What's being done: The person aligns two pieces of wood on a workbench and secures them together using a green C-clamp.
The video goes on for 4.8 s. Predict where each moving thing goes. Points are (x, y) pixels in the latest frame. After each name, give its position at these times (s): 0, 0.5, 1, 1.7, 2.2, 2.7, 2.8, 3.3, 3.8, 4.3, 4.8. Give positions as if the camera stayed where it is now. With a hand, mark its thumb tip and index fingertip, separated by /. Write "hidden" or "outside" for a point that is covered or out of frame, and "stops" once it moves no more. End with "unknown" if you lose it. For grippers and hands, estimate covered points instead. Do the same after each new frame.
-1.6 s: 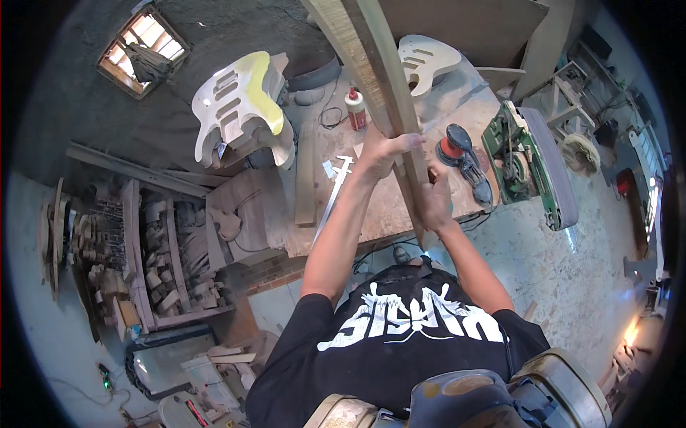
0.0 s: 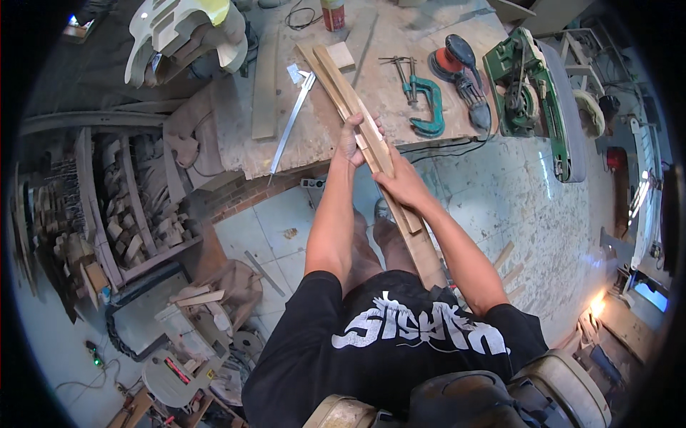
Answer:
long wooden strips held together: (370, 144) (371, 145) (371, 146) (376, 152) (377, 151) (380, 155) (381, 154) (380, 153) (371, 125) (354, 85) (344, 66)
left hand: (359, 114)/(377, 116) (360, 113)/(378, 118) (383, 140)/(381, 139) (381, 140)/(379, 140) (382, 142)/(382, 142) (394, 164)/(393, 158) (395, 165)/(394, 159) (395, 167)/(393, 158) (390, 153)/(388, 141) (379, 131)/(374, 110) (367, 118)/(368, 96)
right hand: (374, 175)/(391, 144) (375, 175)/(392, 141) (373, 184)/(394, 144) (405, 187)/(405, 168) (403, 201)/(405, 182) (405, 202)/(406, 179) (405, 203)/(406, 178) (406, 206)/(407, 179) (397, 199)/(399, 163) (378, 187)/(383, 142) (361, 177)/(371, 131)

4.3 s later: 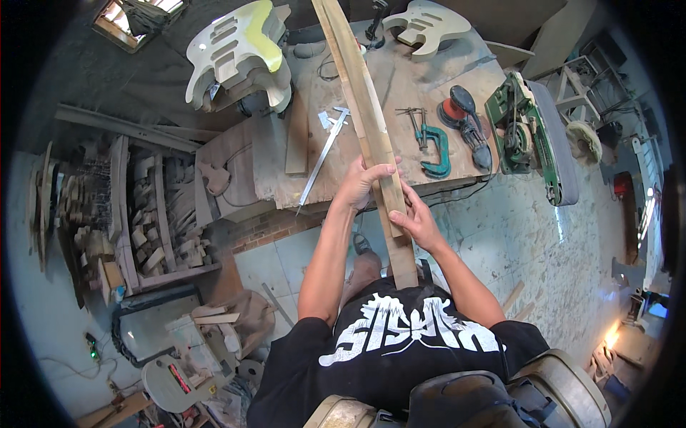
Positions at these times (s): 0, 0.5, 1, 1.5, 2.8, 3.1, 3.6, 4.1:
long wooden strips held together: (374, 131) (367, 115) (367, 102) (370, 98) stops
green C-clamp: (442, 146) (442, 146) (442, 146) (442, 146) (442, 146) (442, 146) (439, 147) (446, 130)
left hand: (393, 167)/(390, 152) (384, 157)/(385, 141) (382, 146)/(382, 129) (385, 141)/(385, 124) (392, 133)/(390, 123) stops
right hand: (391, 214)/(397, 179) (378, 204)/(387, 169) (375, 194)/(387, 157) (379, 191)/(390, 153) (433, 125)/(444, 119) (428, 108)/(434, 101) (438, 153)/(444, 143) (448, 136)/(452, 134)

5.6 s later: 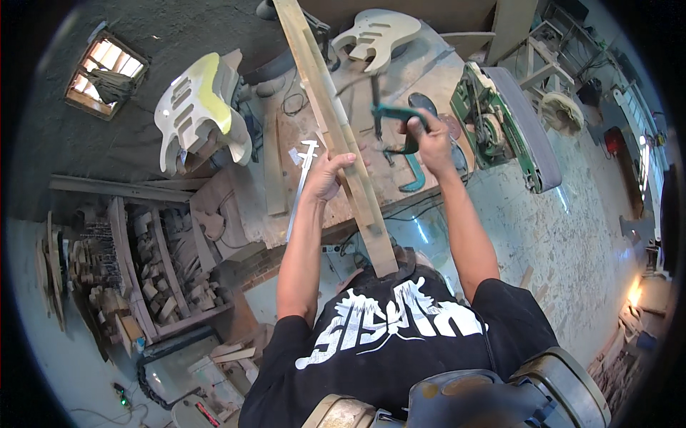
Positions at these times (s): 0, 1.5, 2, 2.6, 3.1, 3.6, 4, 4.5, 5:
green C-clamp: (413, 116) (374, 187) stops
green C-clamp: (415, 167) (420, 150) (413, 127) (371, 142) (371, 144) (380, 159) (378, 156) (380, 165) (366, 182)
right hand: (407, 120)/(400, 119) (423, 160)/(427, 156) (414, 132)/(412, 126) (380, 150)/(376, 139) (374, 153)/(366, 142) (374, 169)/(381, 161) (373, 168)/(381, 157) (376, 176)/(375, 158) (370, 184)/(347, 170)

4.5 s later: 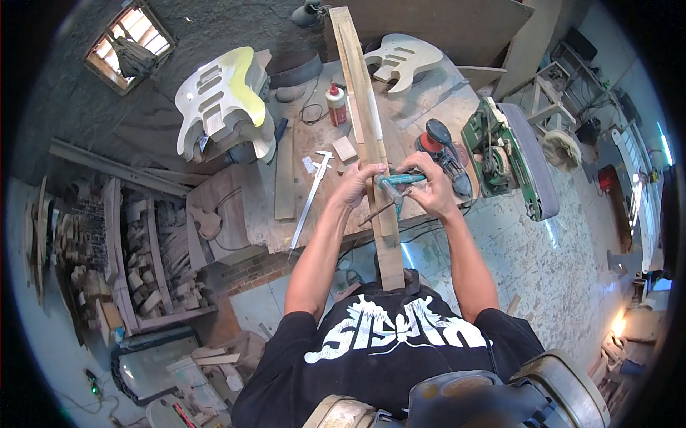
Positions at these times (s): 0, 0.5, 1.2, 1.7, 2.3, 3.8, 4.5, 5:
green C-clamp: (405, 180) (393, 194) (378, 204) (385, 201) (393, 193) stops
right hand: (401, 190)/(402, 174) (395, 197)/(379, 180) (385, 203)/(375, 189) (382, 198)/(374, 185) (385, 199)/(380, 184) (384, 206)/(380, 181) (382, 207)/(379, 184) (384, 199)/(381, 179)

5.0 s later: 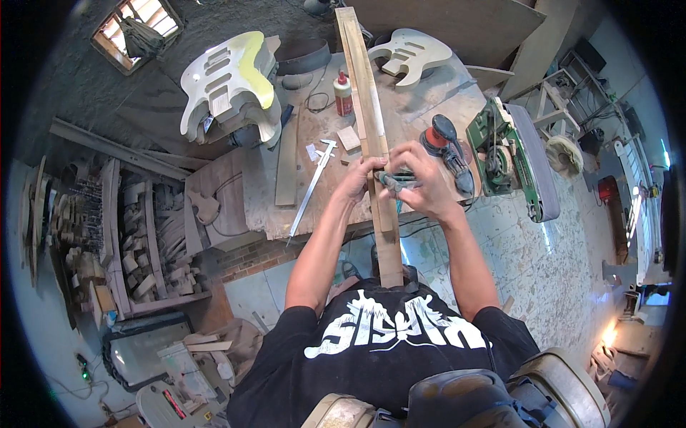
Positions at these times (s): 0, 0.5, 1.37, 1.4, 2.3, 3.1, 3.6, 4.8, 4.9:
long wooden strips held together: (372, 133) (370, 133) (367, 136) (368, 136) (369, 134) (404, 133) stops
green C-clamp: (400, 181) (398, 185) (399, 180) (398, 182) (380, 183) (429, 209) stops
left hand: (382, 161)/(387, 161) (378, 159)/(383, 158) (377, 162)/(382, 159) (378, 162)/(382, 159) (381, 163)/(383, 162) (377, 141)/(417, 158) (385, 140)/(416, 155) stops
right hand: (389, 188)/(387, 168) (386, 195)/(383, 176) (404, 199)/(382, 180) (402, 200)/(384, 184) (381, 197)/(399, 184) (423, 49)/(388, 63) stops

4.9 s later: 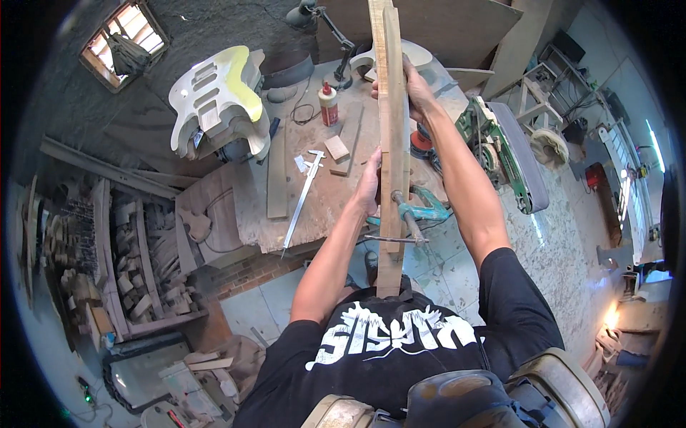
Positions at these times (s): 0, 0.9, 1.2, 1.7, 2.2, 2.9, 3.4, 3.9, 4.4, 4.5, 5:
long wooden strips held together: (394, 137) (396, 136) (403, 138) (404, 140) (403, 141) (380, 131) (391, 135) (392, 138) (390, 141) (387, 140) (395, 142)
left hand: (376, 146)/(407, 160) (376, 146)/(408, 162) (384, 144)/(412, 156) (386, 145)/(414, 160) (384, 150)/(411, 163) (385, 173)/(390, 175) (396, 173)/(394, 178) (401, 181)/(400, 183) (396, 183)/(398, 185) (394, 183)/(396, 186) (403, 181)/(402, 181)
right hand: (406, 53)/(378, 70) (406, 55)/(379, 71) (413, 56)/(384, 74) (416, 56)/(385, 77) (414, 58)/(383, 77) (400, 214)/(366, 221) (398, 242)/(369, 231) (390, 245)/(368, 236) (372, 249)/(391, 232) (374, 239)/(391, 227) (392, 244)/(412, 237)

